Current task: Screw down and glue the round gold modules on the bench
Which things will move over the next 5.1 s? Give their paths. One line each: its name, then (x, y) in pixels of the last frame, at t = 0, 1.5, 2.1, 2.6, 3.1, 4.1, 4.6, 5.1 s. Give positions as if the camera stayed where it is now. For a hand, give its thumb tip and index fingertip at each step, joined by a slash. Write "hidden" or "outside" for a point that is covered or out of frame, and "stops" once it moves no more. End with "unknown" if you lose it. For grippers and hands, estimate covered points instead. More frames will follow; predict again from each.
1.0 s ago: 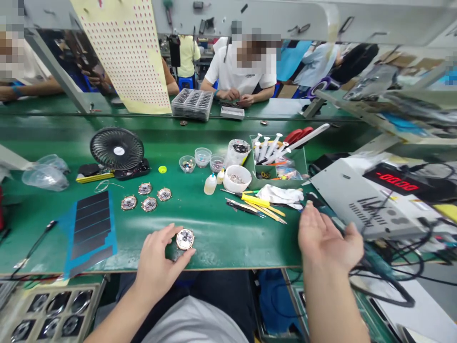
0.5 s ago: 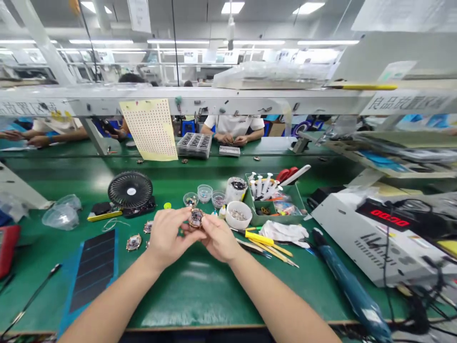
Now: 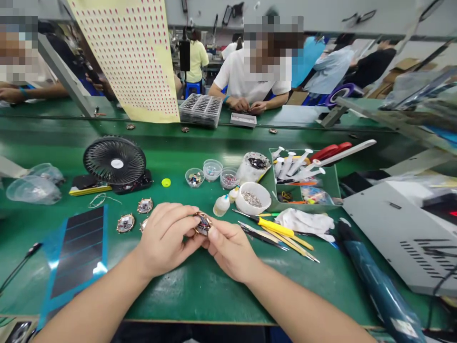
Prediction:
round gold watch module: (203, 224) (205, 227) (209, 228) (204, 231) (206, 243) (204, 248) stops
left hand: (199, 228)/(197, 221) (197, 233)/(201, 228) (198, 234)/(203, 224) (195, 235)/(196, 233) (193, 243)/(198, 253) (195, 248)/(191, 262) stops
right hand: (210, 230)/(193, 215) (214, 231)/(200, 222) (216, 231)/(203, 217) (211, 237)/(199, 223) (216, 242)/(204, 228) (216, 246)/(200, 234) (218, 246)/(202, 232) (218, 244)/(202, 231)

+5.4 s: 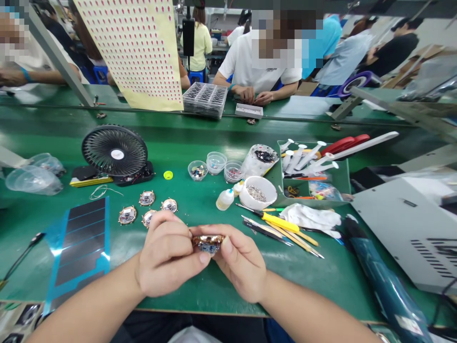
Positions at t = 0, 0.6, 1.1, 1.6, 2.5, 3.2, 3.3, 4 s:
round gold watch module: (208, 243) (210, 229) (209, 230) (208, 224) (206, 224) (209, 227) (208, 227) (210, 233)
left hand: (199, 243)/(200, 255) (213, 240)/(206, 217) (210, 236)/(211, 222) (211, 233)/(207, 215) (211, 232)/(200, 209) (207, 232)/(208, 215) (207, 231)/(209, 216) (207, 235)/(212, 222)
right hand: (222, 240)/(205, 228) (221, 228)/(218, 211) (216, 230)/(219, 225) (215, 228)/(216, 222) (218, 223)/(214, 219) (221, 226)/(220, 218) (220, 226)/(220, 218) (217, 229)/(222, 228)

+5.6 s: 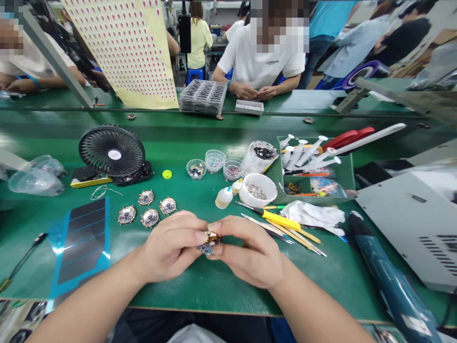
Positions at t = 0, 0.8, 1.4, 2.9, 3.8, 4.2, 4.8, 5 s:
round gold watch module: (209, 243) (209, 240) (213, 253) (175, 271) (175, 271) (179, 271) (172, 269) (172, 268)
small gold crown stem: hidden hidden (219, 218) hidden (143, 275) hidden hidden hidden
glue syringe with blue tip: hidden hidden hidden outside (252, 323) (252, 313) (239, 312) (236, 309)
left hand: (199, 242)/(207, 239) (205, 246)/(205, 233) (204, 247)/(214, 245) (154, 277)/(151, 257) (135, 281)/(137, 282) (164, 290)/(180, 263) (162, 285)/(182, 261) (163, 283)/(181, 250)
right hand: (214, 250)/(211, 228) (210, 258)/(209, 247) (236, 212)/(228, 206) unknown

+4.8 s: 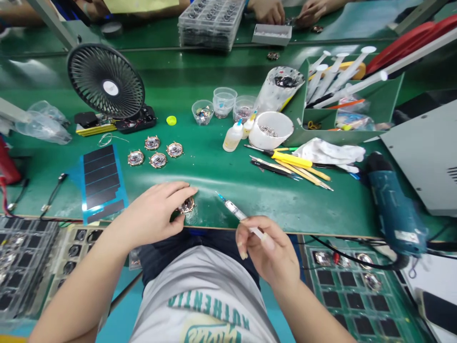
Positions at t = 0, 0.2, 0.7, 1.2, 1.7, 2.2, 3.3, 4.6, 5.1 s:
round gold watch module: (186, 204) (186, 204) (187, 205) (185, 212) (189, 207) (191, 210) stops
glue syringe with blue tip: (246, 220) (243, 219) (205, 205) (198, 215) (201, 218) (221, 236) (214, 232) stops
left hand: (178, 210)/(194, 192) (179, 209)/(193, 186) (183, 213)/(181, 174) (184, 214)/(184, 197) (188, 216)/(183, 207) stops
right hand: (266, 238)/(246, 224) (260, 235)/(244, 225) (197, 225)/(195, 208) (193, 235)/(185, 224) (194, 245)/(192, 227) (252, 244)/(224, 252) (233, 242)/(215, 249) (233, 247)/(216, 251) (231, 245)/(214, 248)

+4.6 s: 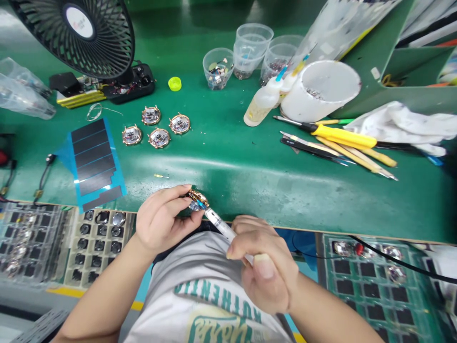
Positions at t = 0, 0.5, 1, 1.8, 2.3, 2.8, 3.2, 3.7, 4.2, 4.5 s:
right hand: (263, 262)/(235, 259) (259, 259)/(232, 255) (256, 254)/(230, 253) (256, 249)/(229, 252) (255, 252)/(230, 254) (258, 255)/(231, 253) (256, 255)/(230, 253) (260, 259)/(232, 256) stops

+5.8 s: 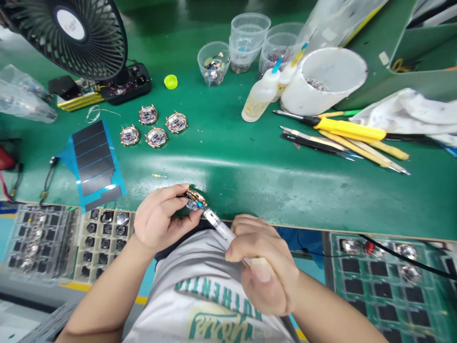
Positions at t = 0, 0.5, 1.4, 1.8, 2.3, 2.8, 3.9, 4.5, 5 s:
glue syringe with blue tip: (227, 234) (232, 234) (242, 237) (226, 192) (231, 191) (229, 190) (248, 230) (232, 226) (231, 225)
left hand: (198, 208)/(184, 202) (196, 207)/(179, 192) (198, 206)/(172, 185) (196, 208)/(181, 196) (198, 203)/(191, 197) stops
right hand: (258, 262)/(232, 259) (269, 260)/(239, 259) (271, 276)/(244, 258) (208, 212)/(216, 195) (214, 208)/(220, 197) (212, 207)/(218, 198) (290, 267)/(250, 254) (260, 246)/(236, 248) (259, 250)/(234, 249)

